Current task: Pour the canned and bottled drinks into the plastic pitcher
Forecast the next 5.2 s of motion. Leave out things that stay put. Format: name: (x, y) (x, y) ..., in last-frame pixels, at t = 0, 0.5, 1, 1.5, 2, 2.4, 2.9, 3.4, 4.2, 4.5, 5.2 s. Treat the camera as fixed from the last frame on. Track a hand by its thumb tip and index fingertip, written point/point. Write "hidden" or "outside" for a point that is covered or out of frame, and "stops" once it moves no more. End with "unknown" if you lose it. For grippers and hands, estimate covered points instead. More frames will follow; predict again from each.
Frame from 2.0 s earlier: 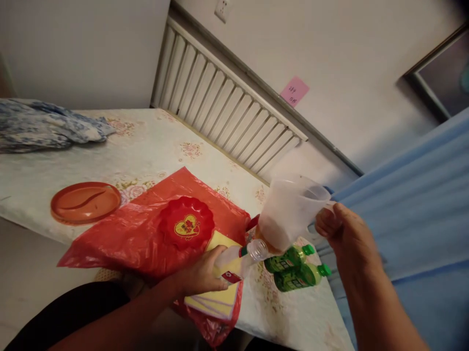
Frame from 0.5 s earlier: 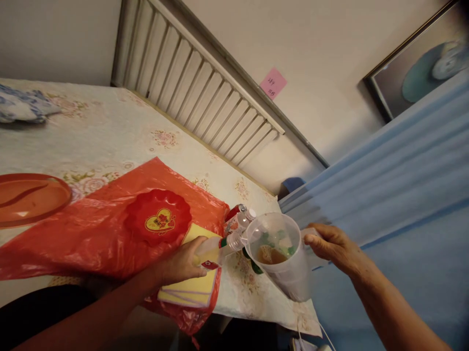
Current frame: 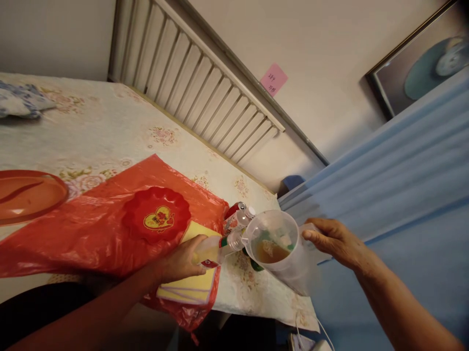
translucent plastic pitcher: (281, 251) (281, 249) (282, 249) (282, 249) (282, 249) (281, 249) (281, 248) (281, 249) (278, 258) (279, 237) (182, 184)
left hand: (203, 268)/(210, 239) (202, 269)/(210, 243) (202, 269)/(210, 242) (204, 269)/(210, 242) (202, 270)/(210, 241) (201, 269)/(210, 242) (201, 269)/(209, 243) (201, 270)/(210, 242) (202, 270)/(209, 242) (199, 271)/(206, 242) (194, 280)/(203, 247)
right hand: (302, 230)/(309, 244) (301, 230)/(307, 242) (301, 231)/(305, 241) (299, 231)/(307, 242) (298, 231)/(308, 242) (297, 230)/(307, 241) (296, 230)/(307, 241) (296, 233)/(306, 241) (305, 239)/(310, 252) (313, 215)/(318, 234) (216, 181)/(215, 183)

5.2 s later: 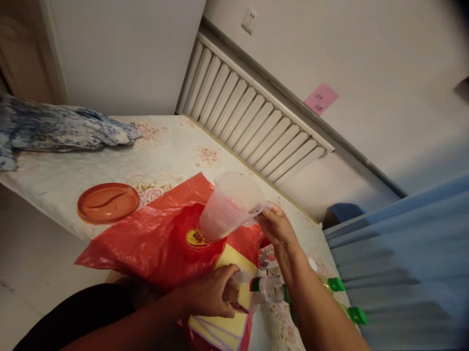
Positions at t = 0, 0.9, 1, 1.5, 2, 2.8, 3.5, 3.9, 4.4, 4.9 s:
translucent plastic pitcher: (229, 207) (213, 211) stops
clear bottle with red and white label: (248, 291) (241, 277) (241, 276) (244, 276) (248, 274) (252, 272) (252, 273) (252, 273) (252, 273) (262, 278)
left hand: (229, 318)/(241, 277) (233, 304)/(242, 268) (233, 303)/(242, 269) (238, 300)/(243, 270) (239, 297)/(244, 265) stops
right hand: (263, 208)/(260, 209) (241, 282)/(238, 278) (237, 284)/(235, 287) unknown

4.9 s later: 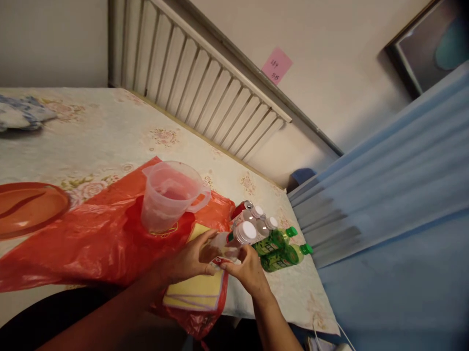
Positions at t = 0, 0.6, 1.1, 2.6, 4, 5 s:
clear bottle with red and white label: (226, 247) (290, 288) (320, 295) (297, 272) stops
white bottle cap: (248, 232) (316, 275) (342, 286) (316, 263) stops
right hand: (220, 264)/(227, 244) (283, 295)/(285, 278) (312, 296)/(314, 283) (283, 283)/(285, 275) (240, 272)/(250, 241) (242, 276)/(252, 244)

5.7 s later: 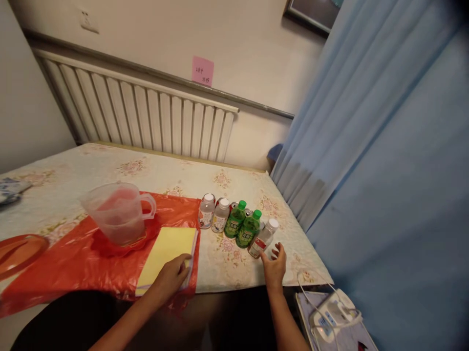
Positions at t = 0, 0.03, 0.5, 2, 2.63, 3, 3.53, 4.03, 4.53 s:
clear bottle with red and white label: (262, 240) (262, 240) (262, 243) (150, 218) (153, 189) (149, 185) (136, 177) (140, 188) (152, 229)
white bottle cap: (273, 224) (273, 224) (272, 228) (49, 273) (70, 298) (72, 296) (71, 296) (67, 298) (60, 253)
left hand: (187, 266)/(192, 258) (188, 267)/(193, 259) (194, 268)/(200, 260) (66, 266)/(77, 256) (80, 293)/(93, 280) (80, 293)/(94, 279) (75, 292)/(93, 278) (74, 293)/(91, 280) (76, 255)/(81, 240)
right hand: (262, 250)/(277, 242) (261, 249)/(276, 240) (256, 247)/(264, 240) (151, 232)/(151, 210) (165, 188)/(159, 179) (161, 180)/(153, 174) (139, 174)/(134, 172) (146, 189)/(140, 180) (155, 241)/(151, 220)

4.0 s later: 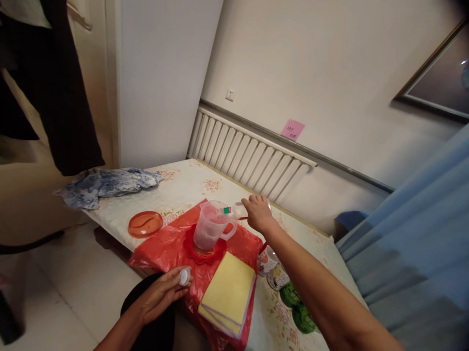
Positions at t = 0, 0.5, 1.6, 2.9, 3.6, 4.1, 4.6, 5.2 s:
clear bottle with red and white label: (242, 211) (239, 250) (235, 276) (204, 191) (212, 193) (214, 189) stops
white bottle cap: (184, 277) (202, 242) (224, 258) (204, 177) (217, 181) stops
left hand: (184, 274)/(190, 269) (206, 248)/(206, 236) (224, 263)/(232, 250) (204, 182)/(206, 174) (215, 186)/(219, 179) (211, 186)/(209, 175) (188, 219)/(184, 213) (228, 298)/(229, 295)
right hand: (245, 213)/(243, 204) (240, 263)/(241, 241) (235, 294)/(238, 263) (226, 279)/(222, 279) unknown

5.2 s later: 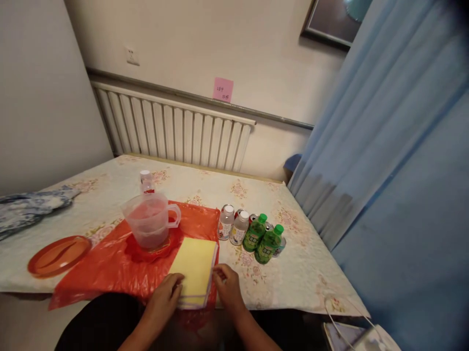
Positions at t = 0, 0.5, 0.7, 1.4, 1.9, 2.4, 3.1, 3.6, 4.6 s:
green tea bottle: (269, 245) (269, 245) (269, 245) (269, 243) (238, 264) (217, 262) (193, 200) (186, 196) (177, 189)
green bottle cap: (279, 229) (279, 229) (279, 229) (279, 229) (234, 247) (174, 252) (116, 296) stops
left hand: (182, 283)/(185, 279) (181, 285)/(187, 279) (181, 285)/(187, 279) (181, 286)/(186, 277) (220, 261)/(224, 237) (185, 253)/(190, 241) (130, 292)/(137, 282) stops
right hand: (216, 274)/(211, 272) (267, 270)/(267, 266) (269, 261)/(277, 256) (261, 246)/(272, 245) (236, 274)/(241, 256) (214, 273)/(216, 254) (202, 203)/(194, 191) (194, 191)/(184, 186) (172, 187)/(170, 182)

